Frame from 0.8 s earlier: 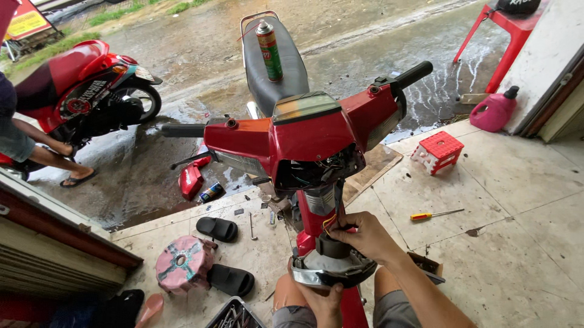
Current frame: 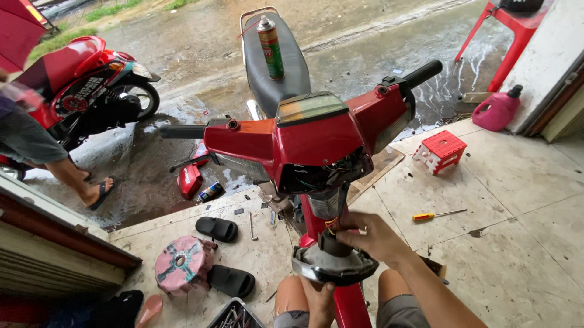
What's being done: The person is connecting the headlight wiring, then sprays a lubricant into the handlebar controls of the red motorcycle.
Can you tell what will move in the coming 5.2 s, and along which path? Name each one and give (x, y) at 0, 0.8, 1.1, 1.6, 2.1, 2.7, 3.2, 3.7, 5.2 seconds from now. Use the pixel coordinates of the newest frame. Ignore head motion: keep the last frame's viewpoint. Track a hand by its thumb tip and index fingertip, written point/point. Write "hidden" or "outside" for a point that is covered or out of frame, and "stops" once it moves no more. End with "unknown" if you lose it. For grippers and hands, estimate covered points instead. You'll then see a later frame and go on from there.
motorcycle headlight unit with wires: (334, 261) (358, 239) (368, 236) (360, 227) (361, 237) (362, 237) (364, 244) (368, 242) (362, 258)
left hand: (331, 284)/(304, 254) (334, 204)/(335, 189) (346, 194)/(343, 180) (330, 182)/(325, 184) (325, 174)/(330, 174) (337, 203)/(338, 205) (341, 187)/(339, 190) (343, 175)/(342, 170) (338, 176)/(341, 171)
right hand: (336, 236)/(332, 230) (362, 186)/(358, 185) (364, 175)/(370, 192) (385, 170)/(363, 177) (365, 193)/(356, 188) (361, 194)/(359, 182) (366, 196)/(361, 182) (367, 198)/(363, 184) (353, 242)/(368, 235)

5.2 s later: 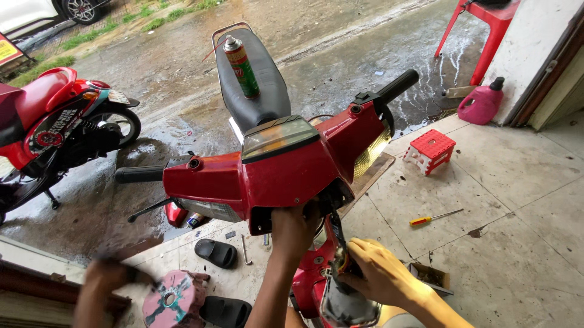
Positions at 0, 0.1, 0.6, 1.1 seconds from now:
motorcycle headlight unit with wires: (349, 299) (348, 302) (345, 300) (348, 284)
left hand: (313, 210)/(317, 204) (313, 209)/(317, 200) (317, 206)/(308, 199) (310, 210)/(304, 204)
right hand: (338, 281)/(354, 270) (336, 280)/(350, 270) (332, 273)/(335, 261) (348, 296)/(340, 258)

